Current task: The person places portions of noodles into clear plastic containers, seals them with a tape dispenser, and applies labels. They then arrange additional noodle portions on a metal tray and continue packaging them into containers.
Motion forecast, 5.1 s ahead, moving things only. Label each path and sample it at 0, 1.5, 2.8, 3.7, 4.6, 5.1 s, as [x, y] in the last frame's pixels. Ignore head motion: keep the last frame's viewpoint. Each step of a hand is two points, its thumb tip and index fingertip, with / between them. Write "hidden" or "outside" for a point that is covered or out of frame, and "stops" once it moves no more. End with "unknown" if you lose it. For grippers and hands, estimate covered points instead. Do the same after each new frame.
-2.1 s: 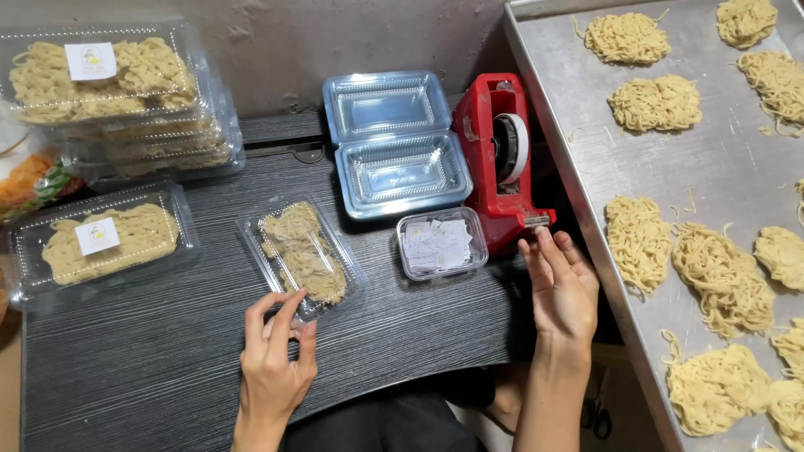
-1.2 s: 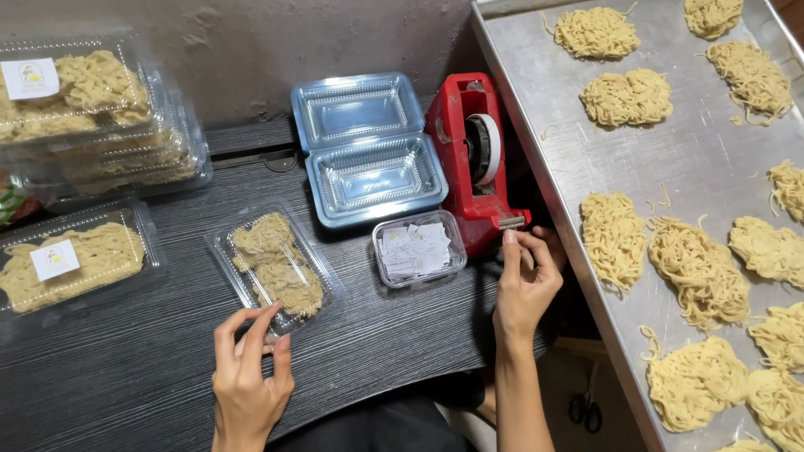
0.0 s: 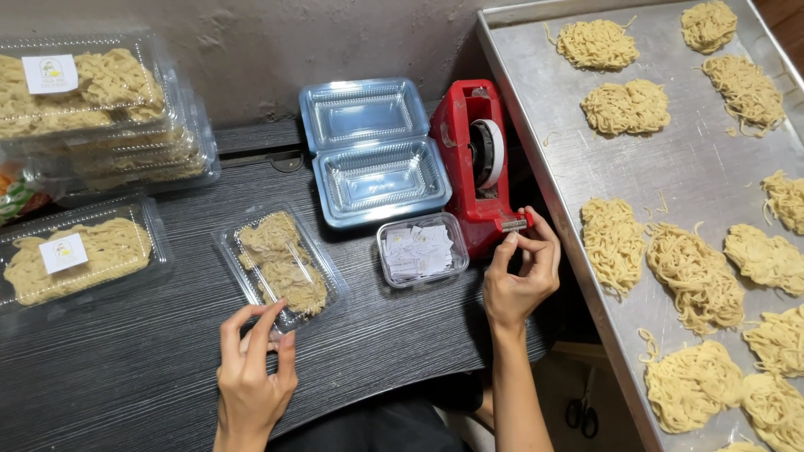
strip of clear tape: [514, 231] [515, 233] [480, 287] [325, 325] [327, 321] [327, 336]
left hand: [290, 333]/[283, 306] [289, 333]/[281, 305] [290, 331]/[282, 305] [290, 334]/[294, 316] [307, 329]/[296, 315] [296, 330]/[296, 319]
right hand: [518, 235]/[512, 242] [516, 237]/[512, 248] [482, 293]/[476, 292] [330, 330]/[330, 334] [326, 327]/[331, 329] [340, 346]/[333, 342]

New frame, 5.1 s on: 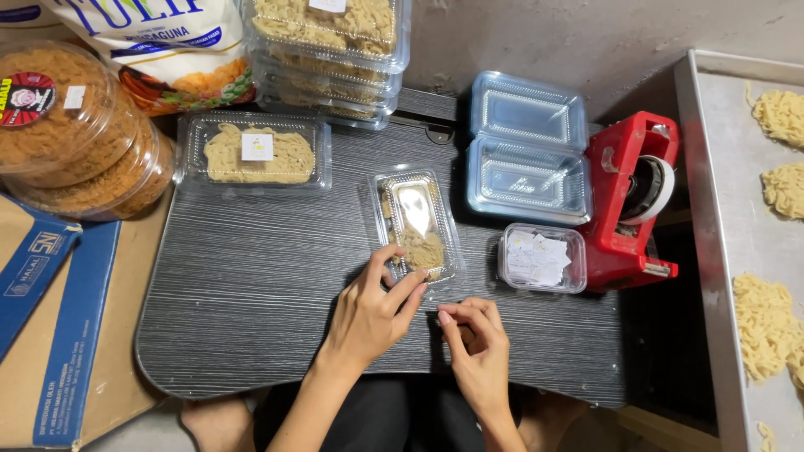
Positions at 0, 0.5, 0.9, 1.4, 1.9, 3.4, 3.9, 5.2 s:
clear plastic container of noodles: [416, 227] [413, 228] [414, 228] [416, 218] [395, 232] [436, 250] [433, 252] [430, 256]
small white logo label: hidden hidden hidden hidden hidden [540, 260] [560, 266] [435, 248]
left hand: [419, 285]/[422, 276] [418, 284]/[419, 274] [417, 284]/[419, 272] [378, 269]/[380, 267] [398, 274]/[351, 233] [437, 285]/[436, 256] [427, 273]/[420, 272] [423, 231]/[418, 234]
right hand: [445, 315]/[438, 309] [438, 302]/[424, 296] [432, 294]/[423, 298] [434, 286]/[430, 275] [373, 309]/[369, 330] [548, 263]/[563, 260] [574, 262]/[579, 252] [444, 260]/[447, 204]

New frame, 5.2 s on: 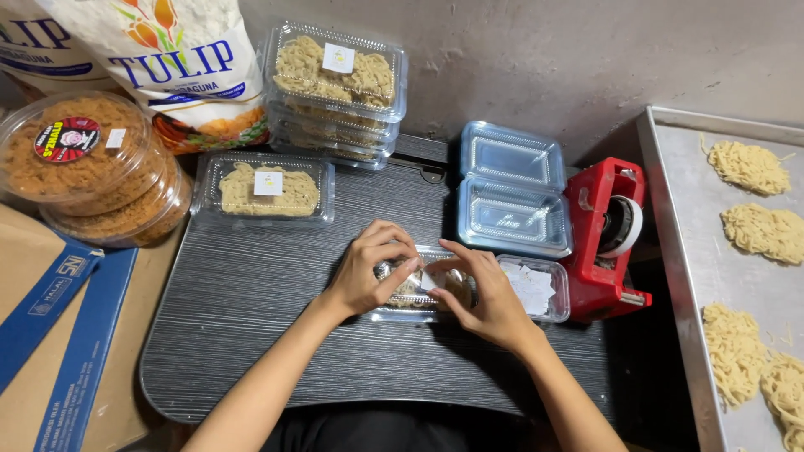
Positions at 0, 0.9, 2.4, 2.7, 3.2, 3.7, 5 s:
strip of clear tape: hidden hidden hidden [628, 277] [628, 299] [627, 310] [624, 310]
right hand: [436, 290]/[438, 238] [429, 293]/[436, 241] [623, 288]/[632, 298] [636, 281]/[641, 285] [640, 296]/[651, 309] [633, 314]/[640, 339] [622, 310]/[619, 315]

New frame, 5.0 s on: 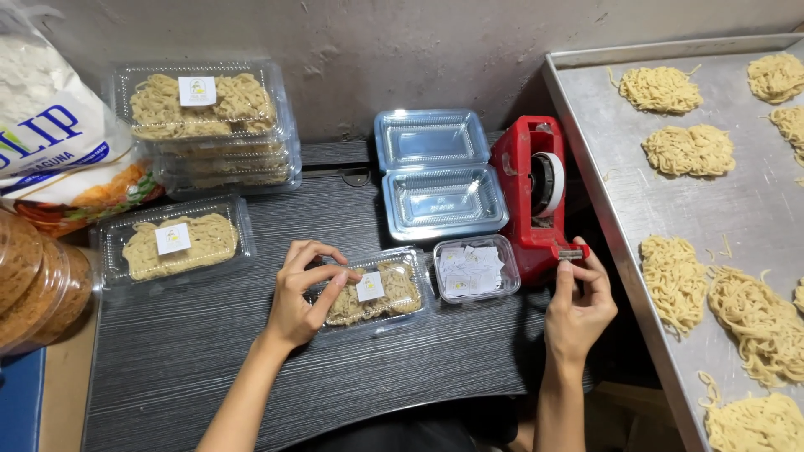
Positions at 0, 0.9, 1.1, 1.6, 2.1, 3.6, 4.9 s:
small white logo label: [369, 286] [369, 286] [369, 286] [369, 286] [349, 252] [337, 245] [342, 253]
strip of clear tape: [567, 260] [568, 261] [571, 264] [531, 298] [355, 250] [349, 245] [346, 253]
left hand: [344, 275]/[355, 281] [345, 274]/[357, 280] [344, 274]/[356, 279] [346, 272]/[359, 272] [350, 270]/[343, 248] [333, 256]/[329, 243] [334, 267]/[338, 268]
right hand: [564, 261]/[564, 266] [566, 263]/[566, 270] [574, 267]/[575, 274] [536, 304]/[536, 304] [354, 253]/[352, 217] [352, 247]/[352, 248] [348, 260]/[353, 226]

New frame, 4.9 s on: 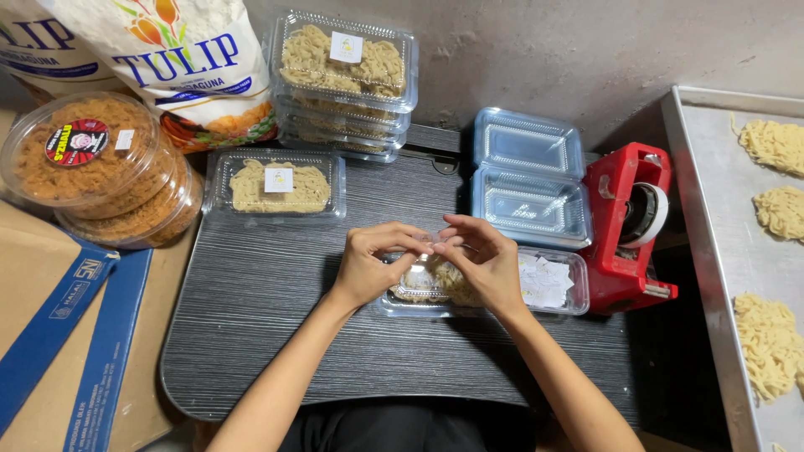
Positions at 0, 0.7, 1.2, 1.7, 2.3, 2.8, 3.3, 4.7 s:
small white logo label: [432, 239] [429, 237] [448, 255] [445, 261] [443, 263] [440, 263] stops
strip of clear tape: hidden hidden hidden hidden hidden [654, 271] [656, 287] [650, 303]
left hand: [422, 250]/[430, 252] [430, 246]/[425, 220] [440, 262]/[442, 253] [434, 265]/[437, 256] stops
right hand: [434, 247]/[446, 215] [473, 251]/[481, 226] [450, 268]/[465, 224] [518, 293]/[539, 267] [655, 285]/[663, 292] [664, 274]/[672, 278] [665, 289]/[686, 280] [648, 305]/[646, 303]

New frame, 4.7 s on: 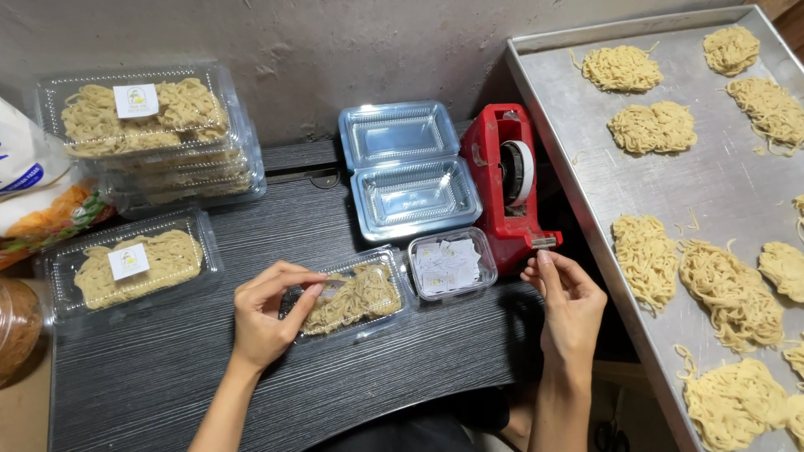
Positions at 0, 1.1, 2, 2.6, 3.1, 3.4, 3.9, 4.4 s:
strip of clear tape: [543, 250] [543, 254] [334, 278] [337, 281] [333, 278] [333, 279] hidden hidden
left hand: [322, 285]/[326, 280] [324, 285]/[329, 280] [317, 273]/[313, 260] [320, 275]/[317, 268] [324, 282]/[319, 269] [328, 290]/[322, 273] [333, 303]/[314, 243] [324, 281]/[313, 247]
right hand: [541, 253]/[541, 251] [543, 260]/[544, 263] [343, 283]/[334, 284] [343, 284]/[335, 287] [342, 284]/[334, 287] [345, 283]/[337, 284] [328, 297]/[322, 243] [353, 301]/[354, 247]

